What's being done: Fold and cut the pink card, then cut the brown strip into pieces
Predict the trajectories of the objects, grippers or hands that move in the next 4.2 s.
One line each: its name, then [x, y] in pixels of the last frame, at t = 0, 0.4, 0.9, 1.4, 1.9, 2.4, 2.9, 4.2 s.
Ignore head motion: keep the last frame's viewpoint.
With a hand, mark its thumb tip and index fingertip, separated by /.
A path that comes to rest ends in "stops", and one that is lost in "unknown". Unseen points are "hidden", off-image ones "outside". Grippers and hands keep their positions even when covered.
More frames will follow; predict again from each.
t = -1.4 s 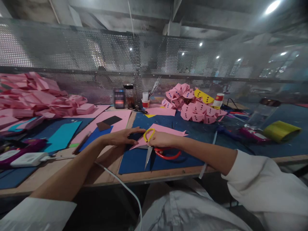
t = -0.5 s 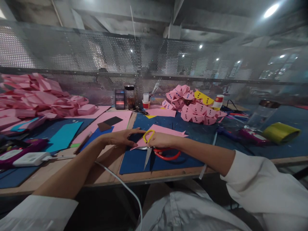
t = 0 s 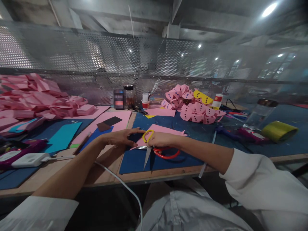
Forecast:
scissors with red and yellow handles: [151, 148] [151, 148] [151, 148] [150, 148] [150, 148] [151, 150] [167, 117] [140, 116]
large pink card: [163, 132] [163, 131] [163, 131] [163, 131] [162, 131] [162, 131] [155, 135] [155, 136]
right hand: [150, 146]/[152, 146] [149, 146]/[151, 146] [149, 147]/[150, 146] [150, 148]/[152, 146] [148, 147]/[150, 147] [150, 148]/[154, 147] [159, 110]/[161, 115] [150, 115]/[152, 117]

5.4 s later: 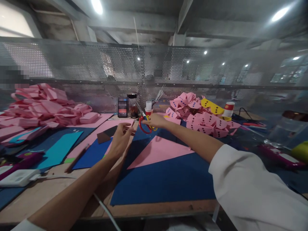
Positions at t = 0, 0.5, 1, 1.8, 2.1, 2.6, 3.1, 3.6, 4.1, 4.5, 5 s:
scissors with red and yellow handles: [144, 120] [135, 128] [134, 132] stops
large pink card: [158, 151] [158, 151] [161, 148] [163, 149] [162, 150] [165, 152] [164, 159] [165, 163] [168, 167] [167, 173] [169, 178]
left hand: [134, 127]/[133, 125] [139, 133]/[139, 130] [152, 149]/[153, 139] [156, 160]/[158, 146] [159, 163]/[161, 147] [161, 161]/[164, 146] [158, 163]/[163, 147] [157, 165]/[163, 146] [157, 165]/[164, 152] [155, 164]/[163, 155] [156, 165]/[164, 162]
right hand: [142, 122]/[149, 124] [137, 133]/[138, 129] [168, 139]/[165, 134] [179, 155]/[175, 147] [180, 156]/[176, 149] [188, 153]/[185, 150] [183, 160]/[176, 150] [183, 157]/[175, 148] [183, 152]/[177, 152] [183, 150]/[177, 152] [173, 138]/[166, 137]

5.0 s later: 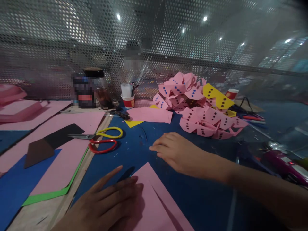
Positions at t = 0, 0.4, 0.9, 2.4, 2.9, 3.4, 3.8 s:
large pink card: [154, 205] [153, 200] [153, 199] [133, 217] stops
left hand: [130, 209]/[145, 202] [128, 204]/[142, 200] [129, 204]/[142, 200] [85, 146]/[83, 133] unknown
right hand: [161, 155]/[150, 152] [157, 147]/[145, 146] [156, 144]/[145, 141] [152, 143]/[153, 146] stops

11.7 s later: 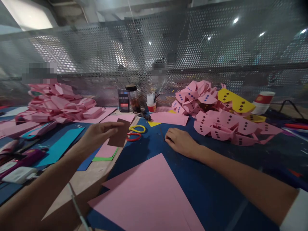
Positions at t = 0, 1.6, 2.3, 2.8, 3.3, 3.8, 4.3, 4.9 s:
scissors with red and yellow handles: [133, 132] [133, 132] [133, 132] [133, 132] [133, 132] [133, 129] [161, 122] [180, 145]
brown card strip: hidden hidden hidden hidden hidden [123, 129] [130, 130] [162, 143]
right hand: [167, 139]/[167, 141] [199, 111]/[195, 114] [180, 159]/[177, 159] [165, 141]/[164, 143] [135, 132]/[138, 128] [134, 133]/[137, 131] [154, 133]/[160, 135] [172, 153]/[174, 153]

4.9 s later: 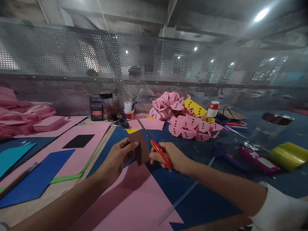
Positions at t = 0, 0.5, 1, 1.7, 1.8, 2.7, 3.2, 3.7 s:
scissors with red and yellow handles: [155, 146] [155, 148] [160, 156] [160, 162] stops
brown card strip: [140, 147] [138, 146] [126, 139] [124, 139] stops
left hand: [140, 142]/[141, 140] [147, 155]/[148, 154] [137, 145]/[138, 144] stops
right hand: [148, 154]/[151, 155] [152, 158]/[152, 155] [157, 163]/[163, 163] [158, 168]/[165, 169] [158, 168]/[165, 169] [158, 165]/[163, 167] stops

